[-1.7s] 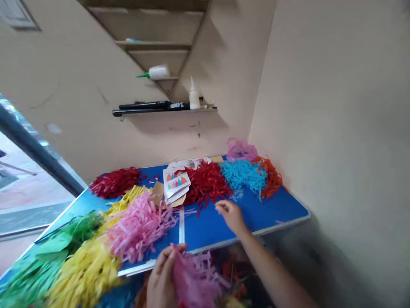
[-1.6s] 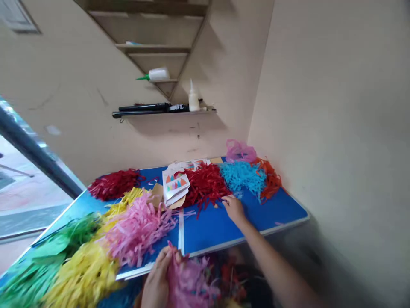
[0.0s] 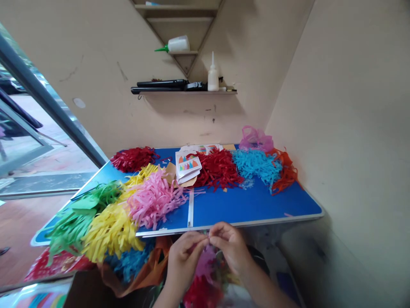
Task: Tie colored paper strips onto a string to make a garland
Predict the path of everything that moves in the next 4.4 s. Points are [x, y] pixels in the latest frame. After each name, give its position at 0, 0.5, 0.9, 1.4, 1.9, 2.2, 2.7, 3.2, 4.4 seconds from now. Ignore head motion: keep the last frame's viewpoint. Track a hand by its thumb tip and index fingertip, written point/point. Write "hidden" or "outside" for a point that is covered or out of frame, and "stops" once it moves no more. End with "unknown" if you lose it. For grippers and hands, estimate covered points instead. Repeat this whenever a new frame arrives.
pink paper tassel: [205, 264] [204, 259] [204, 259] [206, 259] [206, 261] [207, 260] [187, 254] [182, 249] [206, 261]
white garland string: hidden hidden hidden hidden hidden hidden [242, 254] [231, 237] [248, 230]
left hand: [207, 240]/[211, 240] [207, 241]/[207, 236] [207, 242]/[208, 238] [206, 244]/[211, 244] [208, 246]/[214, 248] [212, 246]/[210, 250] [195, 224]/[192, 222] [194, 228]/[192, 231] [203, 233]/[200, 241]
right hand: [209, 240]/[211, 236] [212, 239]/[211, 237] [211, 240]/[212, 239] [216, 238]/[215, 241] [218, 242]/[217, 244] [228, 240]/[227, 240] [258, 246]/[256, 254] [243, 252]/[245, 260] [309, 215]/[301, 220]

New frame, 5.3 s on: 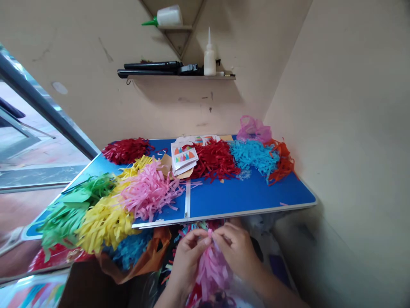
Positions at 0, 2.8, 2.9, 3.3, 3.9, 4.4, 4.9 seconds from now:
pink paper tassel: [211, 267] [198, 248] stops
yellow fringed paper sheet: hidden hidden [118, 205] [106, 197] [153, 167] [202, 192] [210, 197]
left hand: [211, 239]/[205, 236] [129, 190]/[125, 188] [124, 189]/[120, 189] [98, 178]/[91, 178] [162, 181]/[163, 186] [186, 204]/[190, 192] [202, 203]/[209, 198]

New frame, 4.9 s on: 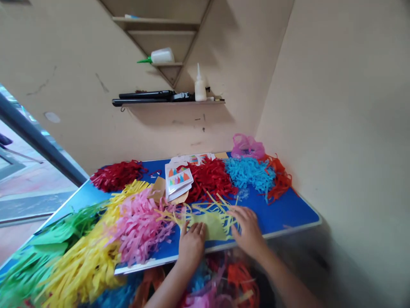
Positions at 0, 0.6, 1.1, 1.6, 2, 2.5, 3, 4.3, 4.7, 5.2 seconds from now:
yellow fringed paper sheet: [209, 226] [208, 228] [212, 226] [217, 224] [220, 222] [222, 220] [220, 220] stops
left hand: [201, 234]/[208, 226] [187, 232]/[195, 225] [208, 234]/[211, 234] [209, 228]/[208, 226] [209, 218]/[207, 224] [211, 219]/[213, 216] [212, 224]/[214, 227] [210, 221]/[213, 224] [207, 222]/[207, 224] [208, 221]/[213, 221]
right hand: [230, 226]/[223, 215] [222, 227]/[216, 229] [222, 229]/[222, 233] [227, 219]/[229, 227] [229, 216]/[228, 221] [234, 212]/[232, 209] [230, 222]/[226, 221] [223, 220]/[223, 221] [229, 217]/[231, 220] [226, 218]/[226, 219]

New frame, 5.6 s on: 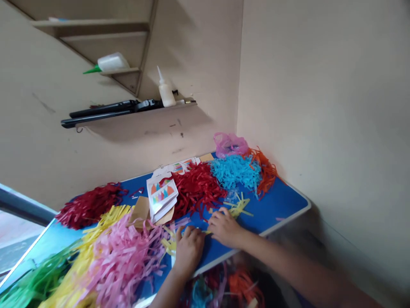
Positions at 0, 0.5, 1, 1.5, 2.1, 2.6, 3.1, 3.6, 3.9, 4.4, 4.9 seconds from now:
yellow fringed paper sheet: [207, 232] [211, 235] [213, 235] [210, 251] [228, 300] outside outside outside outside outside outside
left hand: [203, 234]/[207, 234] [200, 244]/[202, 246] [202, 241]/[209, 238] [201, 251]/[212, 248] [199, 280]/[208, 275] [206, 291]/[212, 289] [213, 301]/[216, 290] [195, 286]/[196, 278] [200, 294]/[203, 292] [201, 301]/[206, 303] outside/[204, 292]
right hand: [212, 229]/[212, 230] [223, 230]/[224, 230] [219, 230]/[219, 232] [211, 252]/[213, 255] [214, 272]/[218, 261] [217, 293]/[220, 287] [212, 276]/[215, 271] [227, 207]/[228, 209] [204, 285]/[204, 282] [205, 298]/[207, 286] outside/[210, 306]

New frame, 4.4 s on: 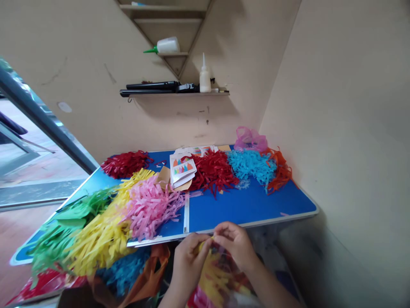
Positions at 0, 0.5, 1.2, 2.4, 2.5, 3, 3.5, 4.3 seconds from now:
yellow fringed paper sheet: [213, 275] [212, 277] [214, 270] [221, 277] [223, 278] [223, 279] [163, 249] [208, 265]
left hand: [210, 239]/[212, 243] [215, 247]/[211, 237] [214, 251]/[216, 247] [219, 251]/[225, 253] [220, 251]/[225, 253] [223, 250]/[224, 255] [161, 218]/[158, 222] [216, 236]/[214, 244]
right hand: [213, 238]/[214, 234] [214, 246]/[216, 244] [221, 243]/[221, 245] [228, 247]/[226, 250] [229, 247]/[227, 251] [228, 250]/[225, 257] [250, 254]/[249, 258] [287, 232]/[281, 246]

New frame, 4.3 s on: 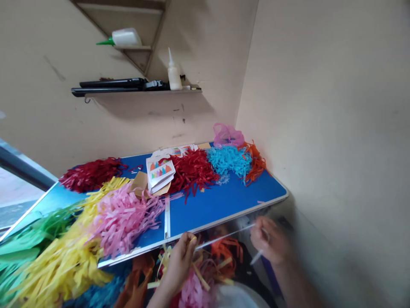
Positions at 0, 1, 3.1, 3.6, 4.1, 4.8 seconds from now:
yellow fringed paper sheet: [192, 267] [187, 274] [187, 252] stops
green fringed paper sheet: hidden hidden [15, 248] outside [70, 190] [188, 204]
white garland string: [225, 236] [192, 244] hidden hidden hidden hidden
left hand: [196, 237]/[194, 245] [185, 248]/[183, 247] outside outside [84, 185]/[83, 175] [174, 202]/[177, 203]
right hand: [257, 221]/[254, 234] [192, 253]/[201, 270] unknown

